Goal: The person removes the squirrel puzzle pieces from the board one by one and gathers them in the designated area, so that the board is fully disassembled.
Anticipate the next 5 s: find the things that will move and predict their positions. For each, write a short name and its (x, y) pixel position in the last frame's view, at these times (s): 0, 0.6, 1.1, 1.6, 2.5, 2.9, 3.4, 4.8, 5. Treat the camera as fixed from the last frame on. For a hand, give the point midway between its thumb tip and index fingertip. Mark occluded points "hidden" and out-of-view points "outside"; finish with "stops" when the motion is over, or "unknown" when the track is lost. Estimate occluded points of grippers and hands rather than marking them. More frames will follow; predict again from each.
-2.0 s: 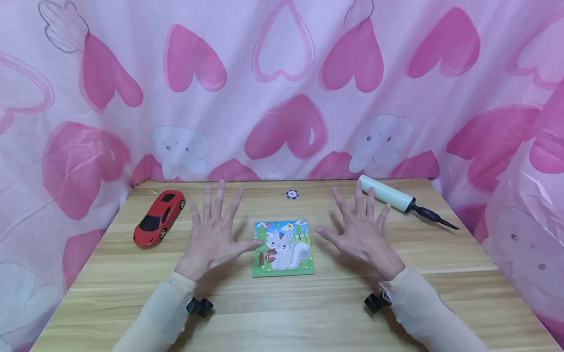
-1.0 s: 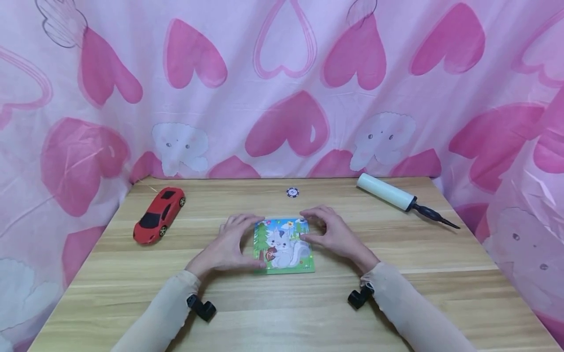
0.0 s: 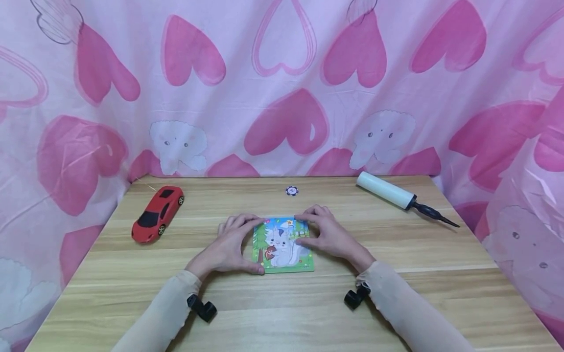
blue and green puzzle piece: (300, 226) (301, 226) (300, 224) (303, 221) (357, 206) (369, 211) (370, 222) stops
right hand: (295, 231) (296, 231) (299, 228) (305, 221) (359, 204) (372, 211) (375, 220) stops

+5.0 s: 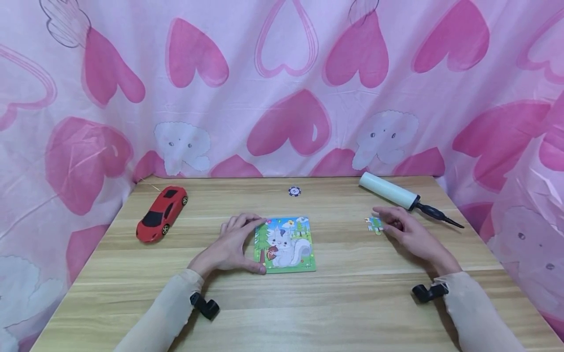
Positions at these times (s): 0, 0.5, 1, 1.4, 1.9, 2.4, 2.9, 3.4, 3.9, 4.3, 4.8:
right hand: (381, 219) (382, 216) (377, 207) (355, 203) (320, 210) (303, 227) (299, 239) (297, 242) stops

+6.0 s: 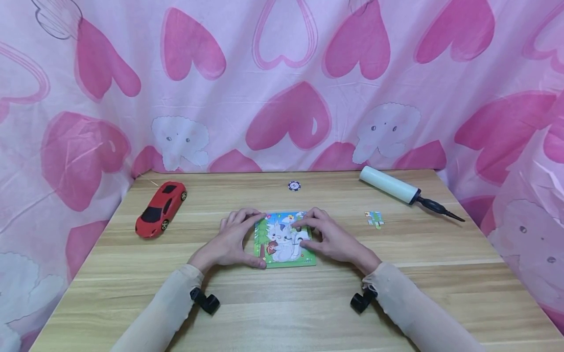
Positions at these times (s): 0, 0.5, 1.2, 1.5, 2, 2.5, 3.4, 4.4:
puzzle piece with white squirrel tail tip: (300, 235) (300, 229) (311, 214) (318, 207) (331, 201) (360, 204) (383, 235) (385, 243)
right hand: (296, 237) (300, 230) (312, 214) (319, 206) (332, 199) (361, 203) (383, 236) (384, 242)

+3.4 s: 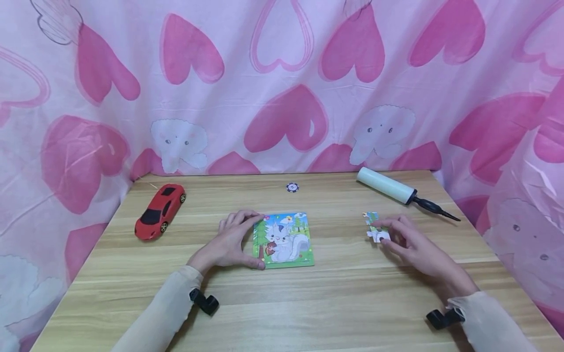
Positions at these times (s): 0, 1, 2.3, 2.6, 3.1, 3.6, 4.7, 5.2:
right hand: (380, 235) (381, 241) (386, 233) (384, 225) (351, 215) (320, 224) (296, 252) (296, 252)

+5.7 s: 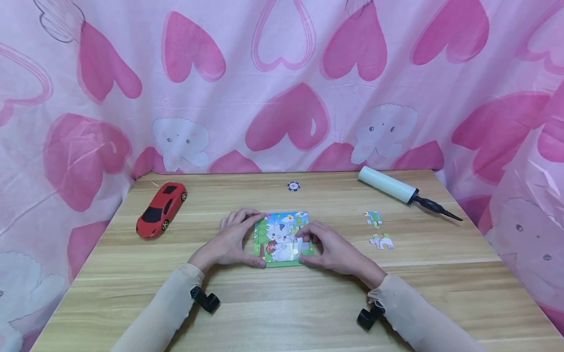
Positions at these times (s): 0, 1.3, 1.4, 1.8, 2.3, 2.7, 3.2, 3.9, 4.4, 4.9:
white and green corner puzzle piece: (303, 248) (303, 250) (303, 250) (303, 249) (303, 248) (303, 247) (302, 245) (308, 233) (323, 217) (357, 206)
right hand: (297, 250) (297, 251) (297, 251) (298, 250) (298, 251) (298, 250) (299, 248) (308, 233) (323, 218) (358, 208)

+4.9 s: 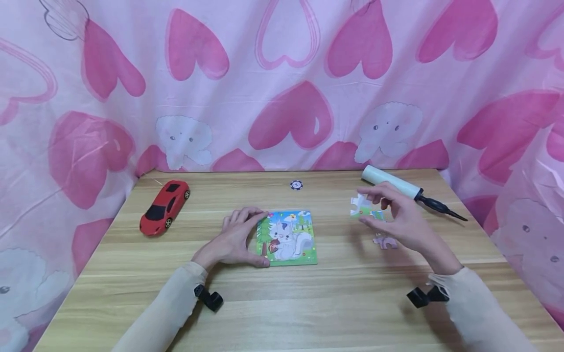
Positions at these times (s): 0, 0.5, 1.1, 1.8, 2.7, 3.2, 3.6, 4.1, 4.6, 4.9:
white and green corner puzzle piece: (360, 205) (387, 209) (412, 220) (400, 258) (399, 268) stops
right hand: (362, 207) (391, 212) (415, 222) (403, 259) (400, 267) (399, 268) (399, 267) (403, 256) (396, 230) (377, 211)

